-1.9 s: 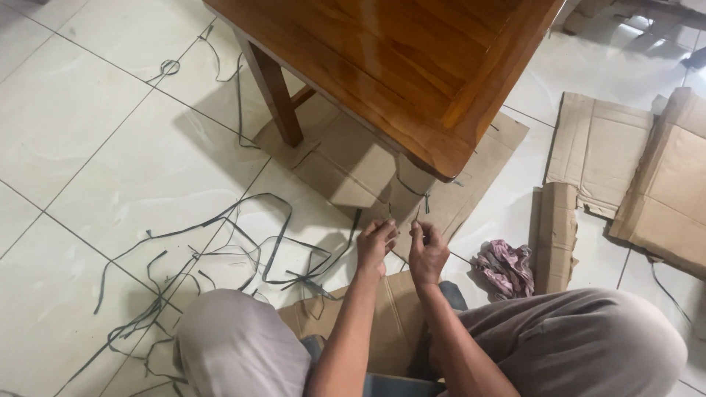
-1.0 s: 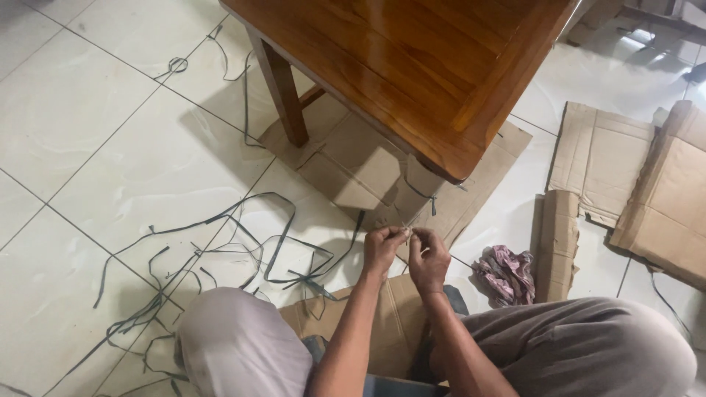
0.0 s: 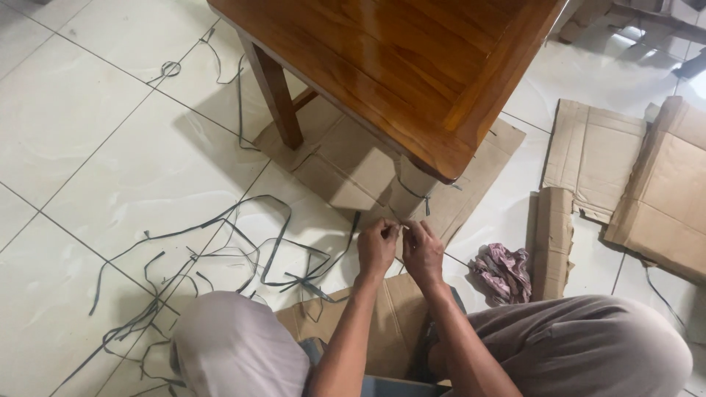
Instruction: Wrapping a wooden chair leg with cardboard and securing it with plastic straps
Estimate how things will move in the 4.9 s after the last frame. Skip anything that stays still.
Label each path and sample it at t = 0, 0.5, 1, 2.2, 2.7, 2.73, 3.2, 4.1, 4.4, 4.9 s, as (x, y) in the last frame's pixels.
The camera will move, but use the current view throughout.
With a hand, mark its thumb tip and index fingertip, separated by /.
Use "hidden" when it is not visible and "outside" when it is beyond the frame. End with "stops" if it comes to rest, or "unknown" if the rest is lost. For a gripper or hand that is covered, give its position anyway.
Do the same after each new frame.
thin black plastic strap: (400, 226) (402, 223) (404, 224) (406, 219) stops
left hand: (397, 229)/(398, 228) (400, 222)/(398, 226) (401, 220)/(400, 220) (397, 225)/(398, 226) (406, 223)/(410, 223) (407, 223)/(411, 223) (400, 218)/(403, 222) stops
right hand: (406, 233)/(403, 226) (407, 226)/(407, 226) (407, 226)/(409, 224) (417, 222)/(420, 223) (423, 220)/(427, 222) (423, 221)/(426, 223) (428, 220)/(426, 221) (435, 205)/(432, 208) (434, 208)/(432, 213) (434, 211)/(431, 216)

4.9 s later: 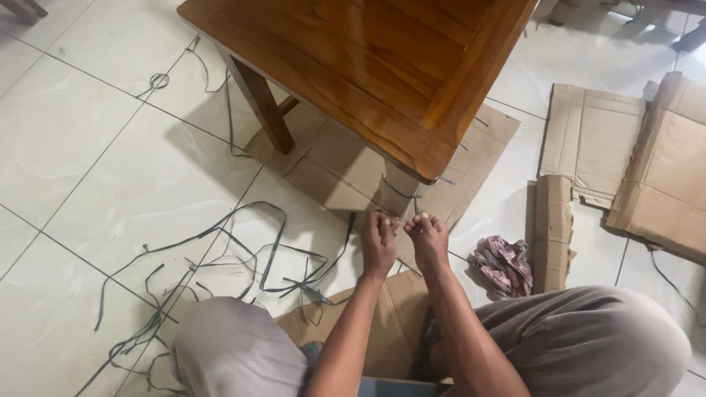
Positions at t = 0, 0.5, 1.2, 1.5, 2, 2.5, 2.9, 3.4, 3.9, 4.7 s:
left hand: (386, 218)/(392, 221) (383, 215)/(387, 218) (395, 227)/(399, 227) (394, 223)/(396, 223) (397, 218)/(403, 214) (395, 217)/(406, 210) (397, 217)/(402, 213) (399, 216)/(397, 216) (401, 215)/(391, 215) (395, 219)/(396, 216)
right hand: (424, 211)/(422, 216) (410, 216)/(411, 218) (404, 222)/(404, 216) stops

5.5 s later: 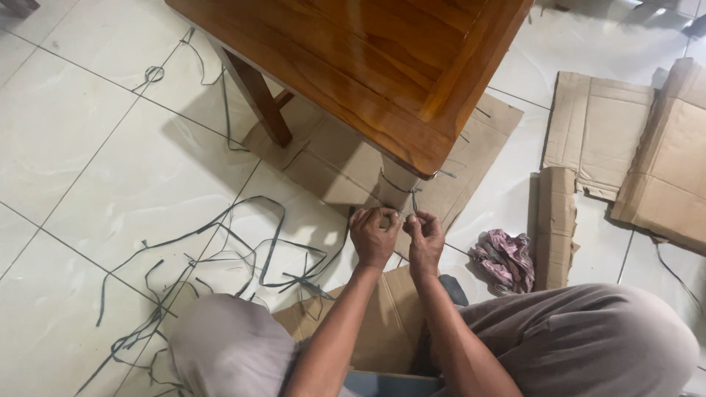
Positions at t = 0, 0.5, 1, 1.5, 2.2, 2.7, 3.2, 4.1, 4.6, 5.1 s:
thin black plastic strap: (403, 217) (404, 216) (400, 224) (398, 224) (397, 227) (390, 211) stops
left hand: (394, 213)/(393, 214) (393, 214)/(392, 216) (394, 215)/(391, 216) (402, 219)/(401, 219) (399, 218)/(398, 223) (323, 238)/(324, 234) (282, 281)/(280, 276) (294, 297)/(293, 295) (274, 312)/(267, 308) (231, 327)/(226, 324)
right hand: (413, 216)/(417, 211) (416, 216)/(423, 212) (402, 232)/(403, 227) (399, 233)/(398, 229) (399, 237)/(398, 238) (378, 269)/(378, 267) (350, 310)/(347, 298) (345, 274)/(347, 273) (321, 292)/(325, 290) (314, 298)/(317, 294)

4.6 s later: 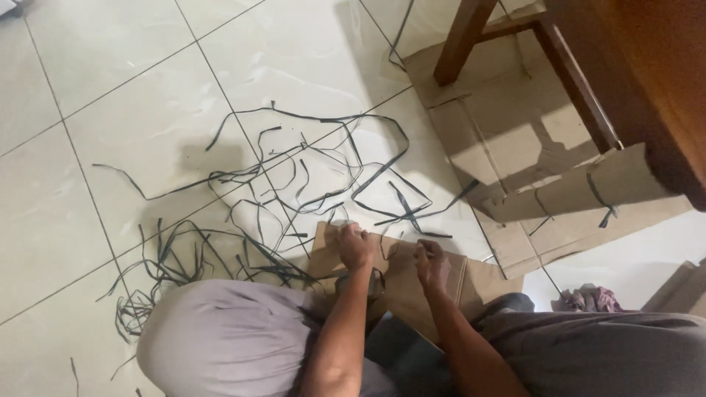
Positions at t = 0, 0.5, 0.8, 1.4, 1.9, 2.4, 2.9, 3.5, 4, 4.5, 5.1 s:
thin black plastic strap: hidden hidden (341, 180) (348, 189) (385, 210) (399, 211) (442, 223) (495, 241) (506, 260) (518, 233) (517, 235)
left hand: (364, 234)/(359, 227) (321, 223)/(318, 218) (313, 213)/(302, 206) (351, 201)/(344, 196) (381, 205)/(376, 200) (368, 187)/(366, 186) (405, 183)/(402, 184) (506, 234)/(504, 232) (523, 226)/(518, 197) (525, 215)/(535, 198) (536, 189)/(538, 187)
right hand: (420, 245)/(421, 244) (410, 246)/(410, 243) (410, 245)/(411, 243) (399, 225)/(397, 226) (395, 216)/(394, 224) (433, 227)/(428, 237) (483, 245)/(476, 254) (508, 253)/(502, 248) (551, 264)/(546, 267) (554, 225)/(549, 220) (540, 228)/(535, 213)

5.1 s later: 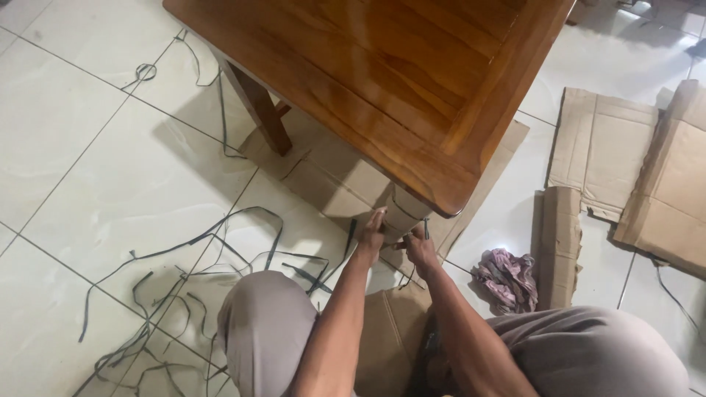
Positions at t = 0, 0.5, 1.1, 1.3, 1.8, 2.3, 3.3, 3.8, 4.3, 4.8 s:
thin black plastic strap: (402, 245) (405, 243) (392, 234) (391, 235) (395, 251) (394, 255) (389, 247) (393, 249) stops
left hand: (380, 207)/(385, 202) (385, 207)/(388, 204) (376, 221)/(379, 222) (364, 228)/(365, 228) (386, 257)/(387, 255) (392, 257)/(392, 255) (390, 259)/(389, 255) (391, 256)/(392, 252) (392, 251)/(389, 252) (390, 248)/(393, 246)
right hand: (405, 234)/(398, 223) (409, 233)/(400, 220) (415, 242)/(412, 229) (419, 243)/(417, 237) (405, 255)/(402, 257) (393, 268)/(389, 270) (391, 248)/(391, 247) (398, 257)/(396, 252) stops

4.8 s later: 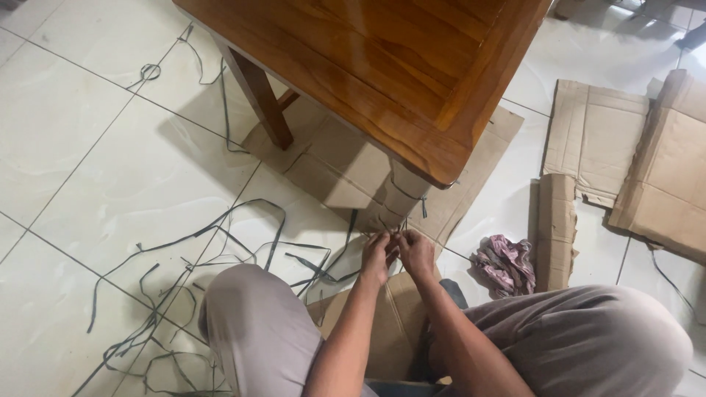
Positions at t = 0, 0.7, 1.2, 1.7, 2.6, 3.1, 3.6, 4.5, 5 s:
right hand: (398, 238)/(399, 237) (399, 240)/(399, 237) (412, 228)/(412, 231) (409, 226)/(410, 223) (401, 233)/(402, 227) (407, 222)/(408, 225) (406, 230)/(401, 226) stops

